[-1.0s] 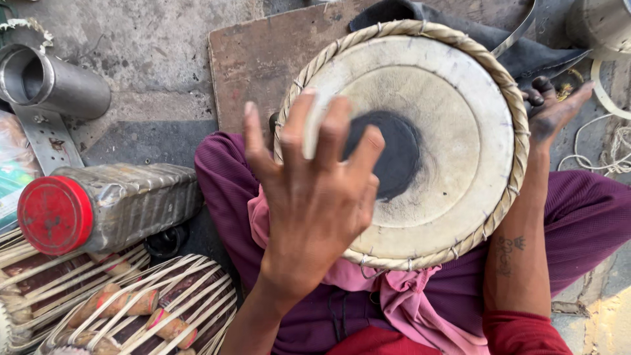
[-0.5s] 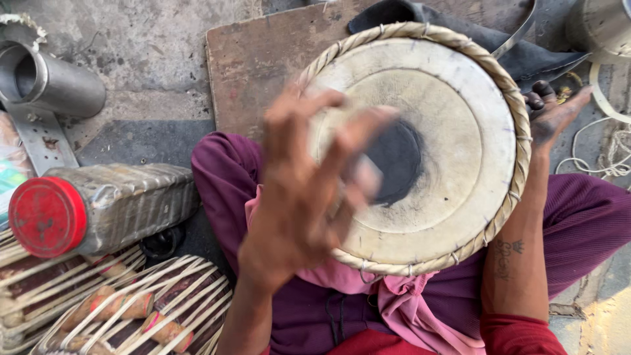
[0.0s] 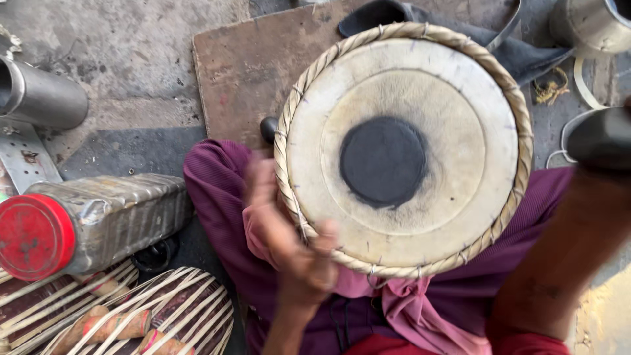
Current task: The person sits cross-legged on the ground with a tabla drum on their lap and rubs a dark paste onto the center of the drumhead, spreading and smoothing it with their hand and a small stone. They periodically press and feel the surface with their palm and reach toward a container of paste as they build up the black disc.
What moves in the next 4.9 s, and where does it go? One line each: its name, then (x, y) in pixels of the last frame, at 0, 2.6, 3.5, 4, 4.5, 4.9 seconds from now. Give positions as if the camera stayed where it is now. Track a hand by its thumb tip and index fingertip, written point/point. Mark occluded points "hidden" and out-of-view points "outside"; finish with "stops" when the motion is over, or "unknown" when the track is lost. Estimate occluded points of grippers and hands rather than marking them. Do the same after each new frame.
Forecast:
tabla drum: (402, 150) (428, 55) (481, 53) (452, 70) (428, 66) (442, 73)
left hand: (334, 206)/(264, 153) (366, 107)/(333, 58) (441, 137)/(394, 95) (433, 150)/(395, 124) (428, 164)/(376, 139) (431, 166)/(378, 141)
right hand: outside/(584, 107) outside/(499, 6) outside outside outside outside

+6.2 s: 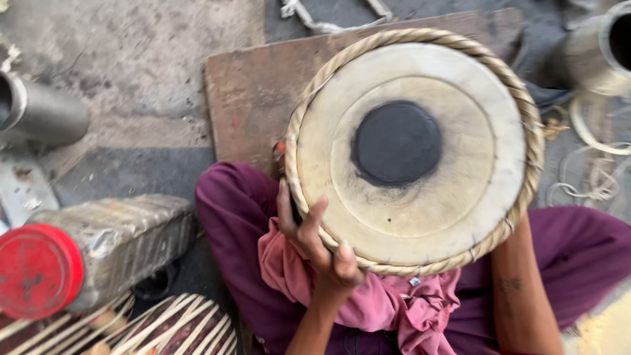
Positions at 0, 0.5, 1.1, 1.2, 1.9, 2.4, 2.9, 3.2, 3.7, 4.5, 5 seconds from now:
tabla drum: (414, 151) (410, 160) (412, 163) (408, 164) (385, 167) (390, 176) stops
dark grey rubber sheet with black paste: (545, 97) (545, 97) (545, 97) (545, 97) (490, 74) (483, 65) (495, 59) stops
left hand: (341, 240)/(316, 193) (314, 231)/(318, 192) (429, 279)/(426, 196) (436, 274)/(428, 182) (391, 262)/(412, 181) (395, 271)/(411, 187) (395, 270)/(408, 189) (397, 271)/(411, 188) (395, 266)/(409, 192) (393, 259)/(410, 191) (393, 254)/(409, 189)
right hand: (527, 121)/(517, 141) (479, 155)/(473, 163) (474, 134)/(462, 134) (467, 129)/(459, 128) (470, 120)/(469, 92) (503, 43)/(510, 36) (504, 96)/(501, 77) (592, 55)/outside (599, 49)/(627, 27) (453, 113)/(439, 93) (451, 108)/(441, 88)

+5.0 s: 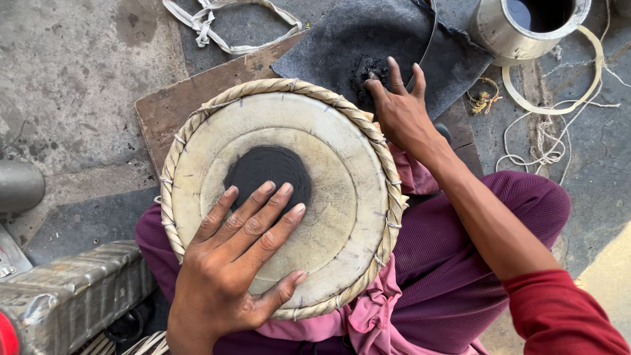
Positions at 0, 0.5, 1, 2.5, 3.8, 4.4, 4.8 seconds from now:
left hand: (299, 271)/(298, 208) (295, 267)/(296, 208) (297, 264)/(298, 208) (291, 255)/(288, 203) (288, 253)/(286, 207) stops
right hand: (385, 101)/(371, 83) (379, 102)/(377, 96) (378, 104)/(368, 89) (367, 113)/(370, 94) (357, 106)/(366, 76) (369, 114)/(379, 93) (369, 104)/(371, 78)

